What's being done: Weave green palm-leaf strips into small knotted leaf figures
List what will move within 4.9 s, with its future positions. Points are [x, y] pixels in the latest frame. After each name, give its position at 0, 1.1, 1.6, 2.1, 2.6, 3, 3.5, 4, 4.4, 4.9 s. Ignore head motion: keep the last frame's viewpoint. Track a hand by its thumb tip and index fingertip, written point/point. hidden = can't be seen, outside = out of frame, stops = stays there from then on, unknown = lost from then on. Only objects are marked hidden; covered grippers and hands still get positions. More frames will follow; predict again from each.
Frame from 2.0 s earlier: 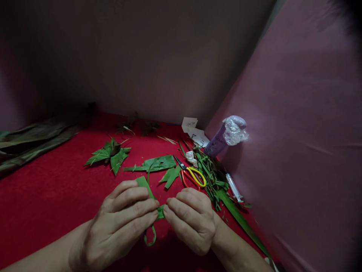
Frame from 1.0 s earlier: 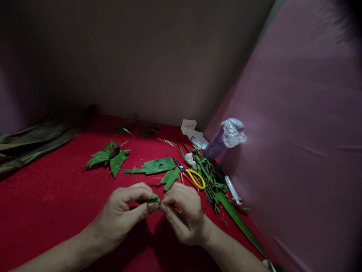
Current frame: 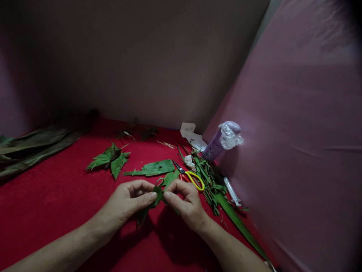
woven palm-leaf figure with long stem: [157, 196] [163, 201] [156, 191] [157, 193] [154, 196] [155, 195] [155, 195] [154, 202] [153, 203] [157, 194]
left hand: [160, 195]/[156, 195] [164, 207]/[163, 195] [157, 195]/[153, 198] [157, 195]/[153, 198] [157, 194]/[152, 199] [157, 193]/[154, 199] [157, 191]/[153, 200] [159, 195]/[154, 203] [159, 196]/[151, 202] [159, 195]/[156, 201]
right hand: [165, 194]/[169, 201] [162, 187]/[165, 187] [164, 187]/[165, 191] [159, 197]/[161, 193] [158, 198]/[161, 196] [160, 193]/[162, 195] [161, 193]/[163, 197] [159, 196]/[160, 203] [158, 200]/[160, 206] [162, 192]/[164, 198]

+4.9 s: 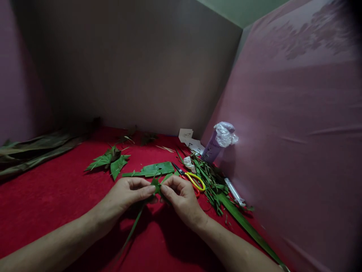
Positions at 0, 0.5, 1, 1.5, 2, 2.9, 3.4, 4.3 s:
woven palm-leaf figure with long stem: [156, 187] [154, 187] [156, 186] [159, 195] [160, 198] [166, 200] [165, 199] [145, 213]
left hand: [159, 186]/[156, 194] [156, 181]/[156, 195] [159, 191]/[155, 199] [158, 190]/[161, 191] [161, 198]/[156, 195] [161, 193]/[163, 197] [162, 190]/[160, 201] [144, 169]/[144, 170]
right hand: [161, 186]/[163, 194] [160, 184]/[163, 191] [159, 187]/[161, 190] [164, 186]/[165, 185] [161, 188]/[162, 184] [162, 190]/[160, 189] [162, 189]/[161, 187] [155, 202]/[153, 202]

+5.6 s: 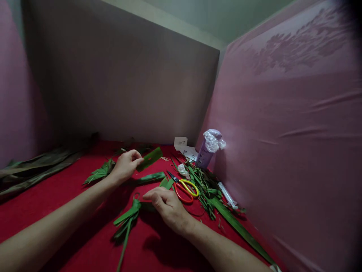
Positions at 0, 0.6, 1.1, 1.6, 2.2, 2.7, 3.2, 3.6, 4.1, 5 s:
folded green leaf strip: [149, 159] [137, 164] hidden hidden [133, 169] [129, 174] [132, 171] [134, 172] [129, 175] [131, 177]
broad green leaf piece: [152, 156] [141, 161] [138, 168] [132, 172] stops
pointed green leaf piece: [167, 184] [167, 184] [167, 184] [167, 184] [159, 190] [157, 188] [164, 181] [159, 182] stops
left hand: [144, 158]/[141, 160] [132, 161]/[133, 159] [135, 182]/[139, 183] unknown
right hand: [148, 198]/[140, 206] [173, 172]/[168, 179] [181, 169]/[177, 173] [178, 170]/[175, 176] [170, 191]/[163, 190] [172, 176]/[168, 176] [170, 174]/[173, 176] [167, 176]/[170, 182] [166, 179]/[169, 182] [168, 177]/[171, 181]

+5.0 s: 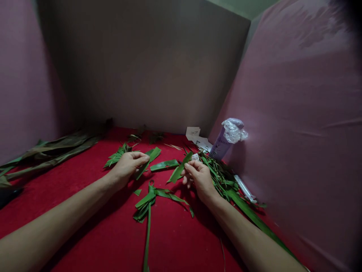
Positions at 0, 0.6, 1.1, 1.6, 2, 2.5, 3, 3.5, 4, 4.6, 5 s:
folded green leaf strip: [148, 161] [146, 163] [148, 164] [150, 166] [171, 175] [171, 173] [165, 177] [164, 178] [168, 181] [168, 185] [167, 176]
left hand: [152, 158]/[148, 161] [153, 160]/[149, 164] [155, 160]/[147, 166] [157, 160]/[148, 169] [171, 171]/[164, 182] [171, 175]/[167, 183] [169, 169]/[170, 177] [169, 169]/[170, 172] [173, 173]/[174, 181] [174, 176]/[169, 182] [165, 177]/[166, 177]
right hand: [185, 164]/[187, 168] [184, 164]/[186, 168] [184, 164]/[187, 168] [186, 163]/[187, 158] [174, 172]/[175, 179] [178, 176]/[174, 178] [173, 186]/[166, 175] [178, 181]/[173, 176] [176, 178]/[172, 174] [178, 178]/[173, 177] [177, 179]/[172, 167]

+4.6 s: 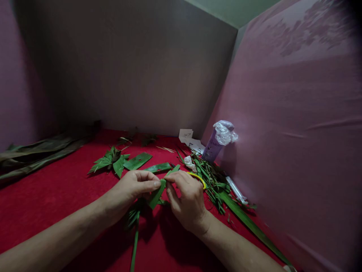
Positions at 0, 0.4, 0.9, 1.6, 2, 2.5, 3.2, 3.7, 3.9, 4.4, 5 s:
woven palm-leaf figure with long stem: [136, 212] [136, 212] [136, 212] [136, 212] [136, 212] [136, 212] [130, 212] [127, 188] [143, 179] [153, 176] [163, 189]
folded green leaf strip: [158, 191] [157, 182] [155, 183] [157, 185] [151, 174] [145, 171] [139, 173] hidden hidden hidden hidden
left hand: [164, 182]/[159, 188] [155, 183]/[156, 183] [152, 183]/[153, 181] [158, 184]/[156, 184] [153, 175]/[149, 179] [148, 167]/[143, 173] [144, 169]/[137, 174] [145, 171]/[139, 176] [148, 165]/[149, 170] [154, 176]/[153, 171] [158, 183]/[164, 176]
right hand: [169, 184]/[163, 182] [168, 184]/[163, 172] [166, 182]/[162, 175] [165, 182]/[163, 176] [180, 166]/[176, 164] [175, 176]/[168, 176] [150, 200]/[151, 197] [152, 181]/[158, 181] [163, 176]/[168, 177] [166, 171]/[165, 172] [160, 176]/[161, 178]

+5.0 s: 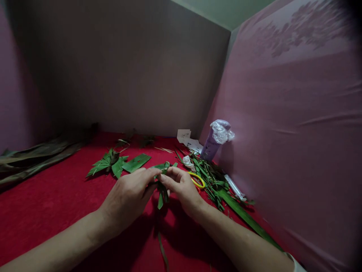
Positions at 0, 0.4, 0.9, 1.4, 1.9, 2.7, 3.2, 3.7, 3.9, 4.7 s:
woven palm-leaf figure with long stem: [162, 187] [164, 178] [163, 177] [162, 175] [161, 174] [163, 175] [166, 182] [167, 183] [167, 184] [173, 182]
folded green leaf strip: hidden [153, 179] [148, 172] [147, 172] [145, 173] [148, 172] [150, 174] [151, 177] [149, 178] [157, 183]
left hand: [157, 183]/[163, 176] [156, 182]/[158, 179] [157, 175]/[152, 180] [158, 176]/[152, 178] [158, 175]/[151, 180] [158, 176]/[154, 175] [157, 177]/[156, 179] [157, 178]/[155, 181] [156, 179]/[156, 182] [140, 165]/[140, 171]
right hand: [159, 176]/[160, 178] [166, 170]/[167, 173] [168, 166]/[167, 166] [166, 171]/[163, 172] [166, 172]/[164, 171] [170, 171]/[167, 169] [175, 174]/[170, 175] [175, 175]/[170, 174] [175, 177]/[170, 176] [180, 171]/[175, 175]

